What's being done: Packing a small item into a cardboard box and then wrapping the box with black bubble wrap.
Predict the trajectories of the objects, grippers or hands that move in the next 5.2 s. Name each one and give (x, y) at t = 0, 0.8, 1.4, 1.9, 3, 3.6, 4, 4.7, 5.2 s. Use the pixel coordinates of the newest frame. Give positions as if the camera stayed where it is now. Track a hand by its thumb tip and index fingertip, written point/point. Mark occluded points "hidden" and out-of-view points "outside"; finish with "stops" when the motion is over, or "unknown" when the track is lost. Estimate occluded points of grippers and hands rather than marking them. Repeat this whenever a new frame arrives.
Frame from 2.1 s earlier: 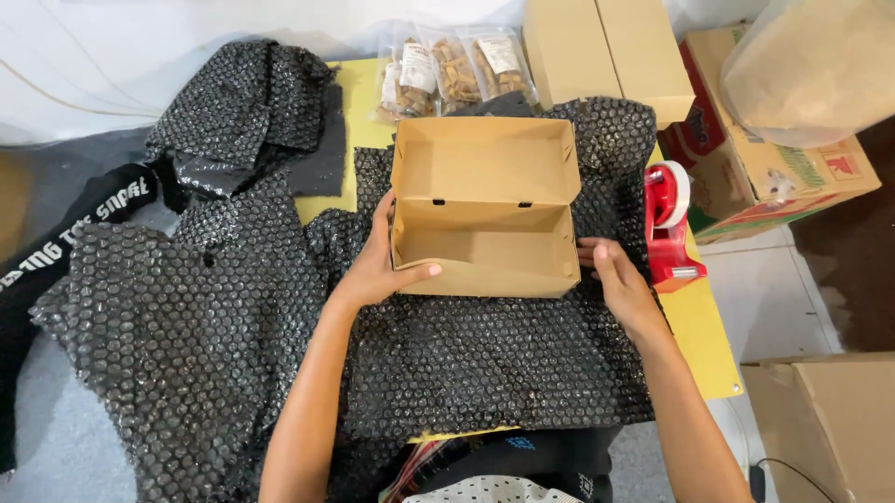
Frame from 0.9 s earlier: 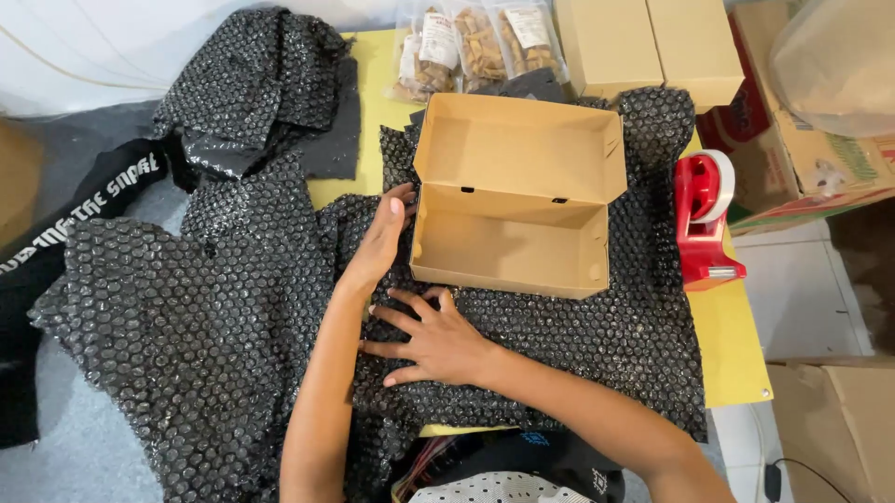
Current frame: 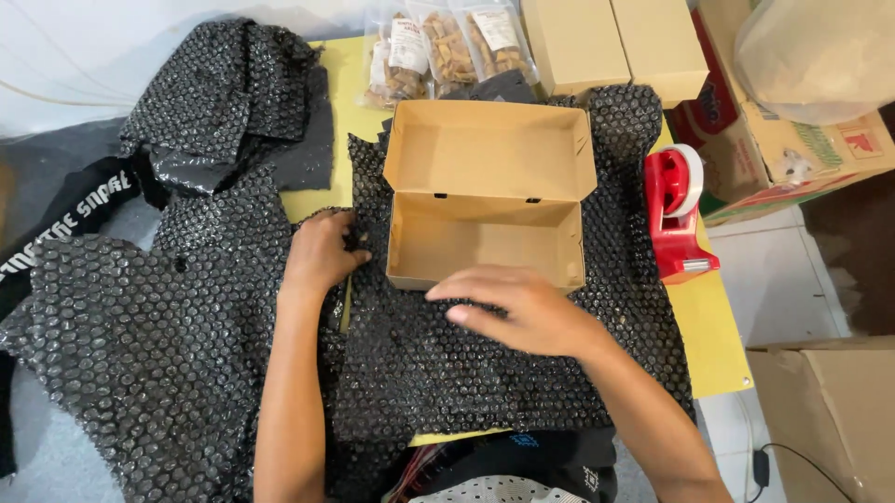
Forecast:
black plastic-wrapped packet: (492, 89) (492, 89) (492, 89) (484, 88) outside (491, 249) (487, 265) stops
left hand: (366, 257)/(351, 221) (393, 171)/(394, 150) (395, 154)/(395, 140) (436, 89)/(413, 100) outside (476, 206)/(470, 210) (454, 238)/(462, 236) (523, 326)/(481, 254) (491, 317)/(481, 253)
right hand: (455, 314)/(426, 296) (560, 173)/(568, 144) (564, 159)/(567, 140) (527, 77)/(538, 79) outside (569, 239)/(561, 205) (546, 249)/(539, 228) (518, 292)/(515, 269) (510, 274)/(516, 256)

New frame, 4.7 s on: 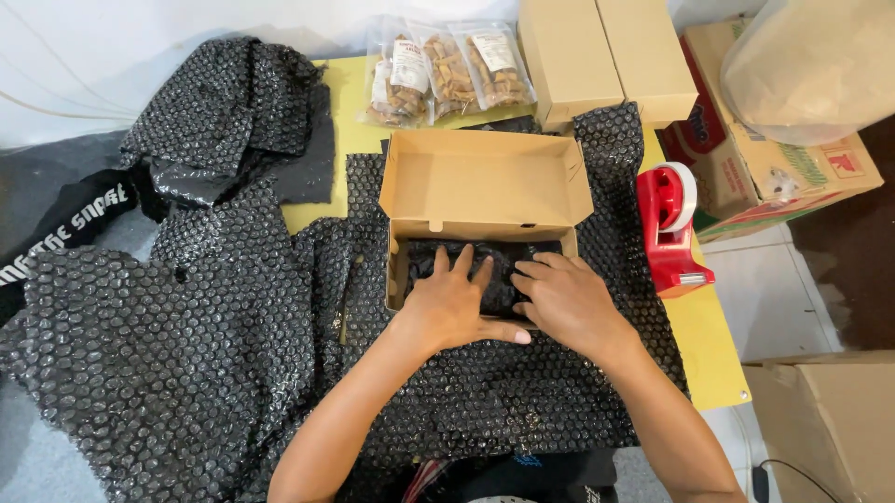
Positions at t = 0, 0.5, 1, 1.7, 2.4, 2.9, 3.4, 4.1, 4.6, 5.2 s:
kraft cardboard box with hinged lid: (484, 228) (484, 228) (484, 228) (484, 228) (484, 228) (484, 229) (486, 274) (492, 270) stops
black plastic-wrapped packet: (488, 277) (491, 279) (490, 282) (480, 281) (499, 323) stops
black plastic-wrapped packet: (489, 126) (489, 126) (489, 126) (489, 126) (489, 126) (489, 126) (489, 126) (489, 126) (489, 126) (455, 118)
left hand: (529, 335)/(485, 265) (495, 327)/(485, 264) (500, 323)/(483, 270) (482, 354)/(446, 273) (433, 218)/(429, 196) (387, 183)/(357, 167) (361, 177)/(405, 189) (374, 158)/(391, 165) (377, 129)/(382, 124) (410, 156)/(395, 149)
right hand: (521, 303)/(518, 280) (514, 284)/(520, 267) (513, 280)/(521, 274) (490, 347)/(490, 289) (536, 255)/(535, 246) (556, 211)/(573, 184) (571, 223)/(571, 201) (604, 183)/(589, 175) (554, 116)/(546, 112) (506, 104)/(513, 110)

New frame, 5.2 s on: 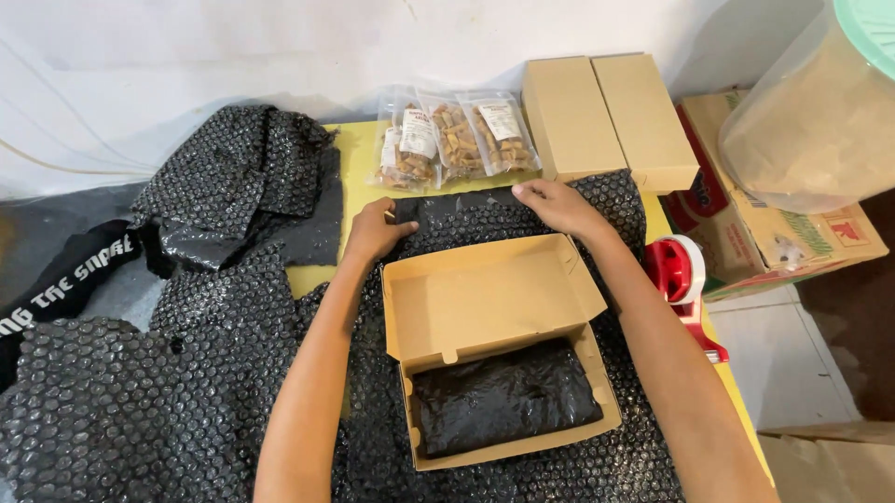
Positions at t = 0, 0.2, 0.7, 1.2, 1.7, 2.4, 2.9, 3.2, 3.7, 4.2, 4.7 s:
kraft cardboard box with hinged lid: (496, 348) (496, 348) (496, 348) (496, 348) (496, 348) (496, 348) (498, 345) (492, 326) (490, 294) stops
black plastic-wrapped packet: (464, 214) (462, 205) (469, 291) (511, 472) (528, 473) (514, 439) (511, 441) (503, 425) (504, 380) (514, 366) (517, 359)
left hand: (416, 227)/(401, 219) (414, 219)/(397, 203) (386, 154)/(365, 144) (454, 261)/(445, 258) (499, 329)/(462, 274) (510, 388)/(526, 347) (532, 491)/(530, 365) (520, 463)/(528, 358) (536, 435)/(532, 353) (509, 382)/(534, 349) (470, 383)/(483, 345)
right hand: (513, 187)/(519, 188) (523, 188)/(522, 186) (569, 180)/(566, 130) (565, 353)/(583, 303) (528, 323)/(564, 252) (576, 383)/(607, 385) (577, 353)/(599, 318) (584, 310)/(605, 303) (574, 272)/(592, 264) (574, 280)/(589, 270) (574, 279)/(591, 269)

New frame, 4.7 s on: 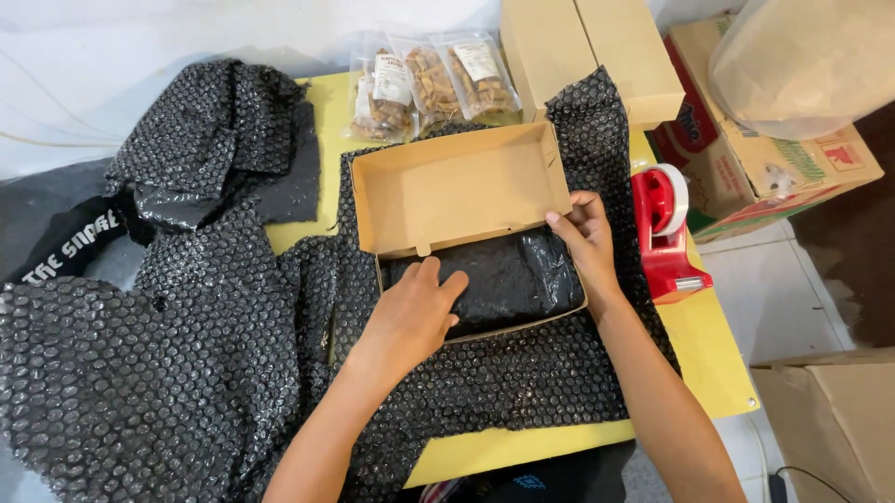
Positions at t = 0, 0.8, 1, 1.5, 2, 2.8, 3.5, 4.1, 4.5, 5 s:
kraft cardboard box with hinged lid: (468, 233) (469, 239) (471, 237) (474, 236) (483, 270) (474, 265) (462, 274) (469, 268) (482, 260) (483, 266)
black plastic-wrapped packet: (485, 284) (471, 296) (471, 296) (471, 296) (471, 296) (471, 296) hidden hidden hidden hidden
left hand: (450, 321)/(462, 284) (375, 247)/(352, 254) (398, 236)/(391, 227) (370, 251)/(375, 223) (370, 279)/(388, 243) (351, 245)/(381, 238) (396, 267)/(391, 260) (453, 287)/(443, 237) (488, 306)/(493, 237) (482, 333)/(506, 264)
right hand: (550, 211)/(568, 200) (549, 211)/(560, 191) (549, 207)/(564, 188) (579, 222)/(588, 187) (570, 241)/(564, 209) (576, 262)/(549, 205) (556, 291)/(555, 275) (556, 310)/(566, 208) (562, 296)/(581, 254) (573, 294)/(586, 254)

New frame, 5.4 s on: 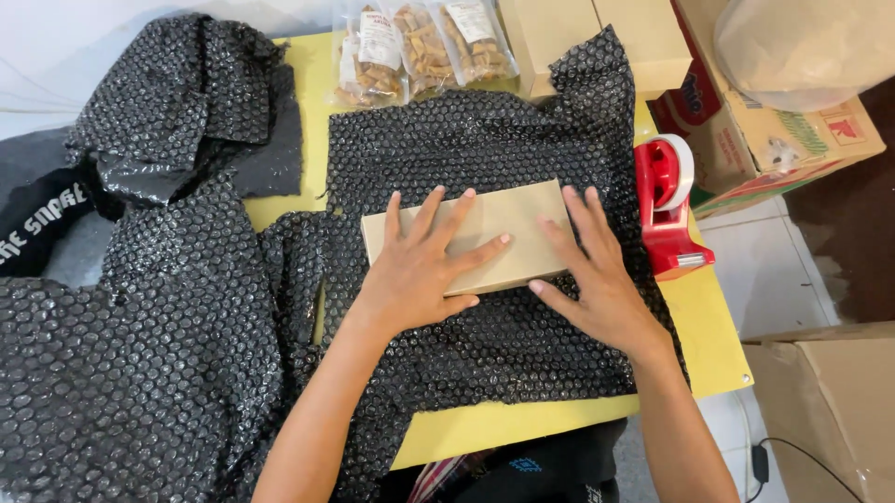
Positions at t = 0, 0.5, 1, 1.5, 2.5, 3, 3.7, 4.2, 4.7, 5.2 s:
black bubble wrap sheet: (489, 300) (489, 300) (489, 300) (489, 300) (489, 300) (489, 300) (490, 257) (495, 253) (464, 255) (467, 260)
red tape dispenser: (668, 208) (668, 208) (668, 208) (668, 208) (693, 212) (709, 212) (679, 222) stops
left hand: (473, 304)/(509, 244) (480, 313)/(495, 246) (417, 234)/(413, 208) (426, 233)/(416, 210) (431, 231)/(421, 210) (413, 202)/(410, 190) (348, 192)/(323, 178) (347, 210)/(344, 211) (289, 220)/(285, 219) (314, 196)/(306, 169)
right hand: (537, 278)/(537, 218) (518, 296)/(516, 224) (508, 291)/(505, 212) (609, 259)/(624, 237) (691, 256)/(747, 238) (705, 248)/(772, 225) (533, 289)/(533, 198) (531, 286)/(537, 203) (538, 277)/(560, 196) (581, 232)/(573, 158)

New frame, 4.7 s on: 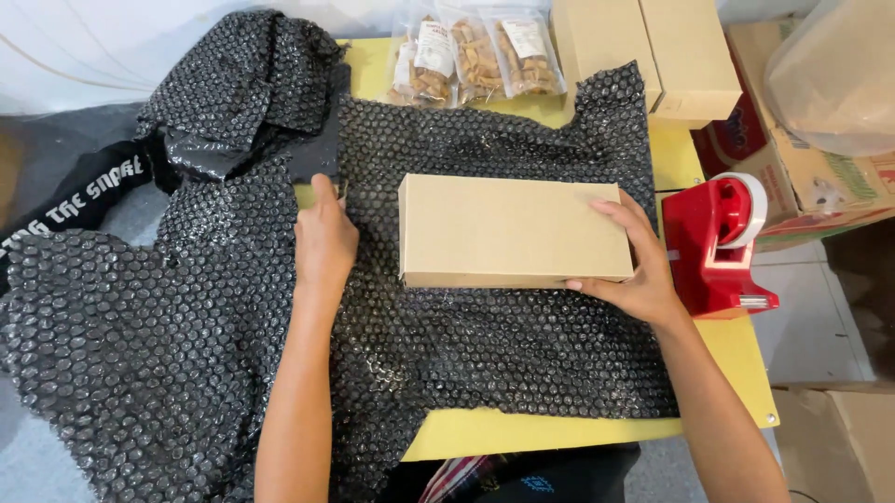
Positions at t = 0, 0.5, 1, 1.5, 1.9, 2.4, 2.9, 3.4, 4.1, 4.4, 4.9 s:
kraft cardboard box with hinged lid: (515, 232) (508, 241) (508, 241) (508, 241) (502, 243) (500, 242) (508, 246) (501, 248) (503, 233) (502, 234) (495, 233)
black bubble wrap sheet: (496, 258) (500, 262) (498, 266) (496, 265) (496, 265) (496, 265) (496, 265) (496, 265) (498, 285) (500, 281) (494, 263)
left hand: (335, 205)/(332, 204) (363, 185)/(359, 159) (415, 197)/(407, 159) (412, 199)/(395, 153) (422, 199)/(426, 154) (392, 217)/(402, 184) (462, 244)/(459, 202) (495, 323)/(535, 292) (487, 274)/(529, 227) (501, 297)/(540, 245) (448, 309)/(462, 262)
right hand: (571, 285)/(602, 207) (621, 243)/(618, 172) (643, 152)/(641, 129) (635, 159)/(626, 137) (541, 297)/(529, 225) (549, 308)/(535, 228) (563, 297)/(562, 218) (552, 314)/(560, 267) (498, 405)/(491, 364) (506, 392)/(511, 374) (527, 257)/(518, 248)

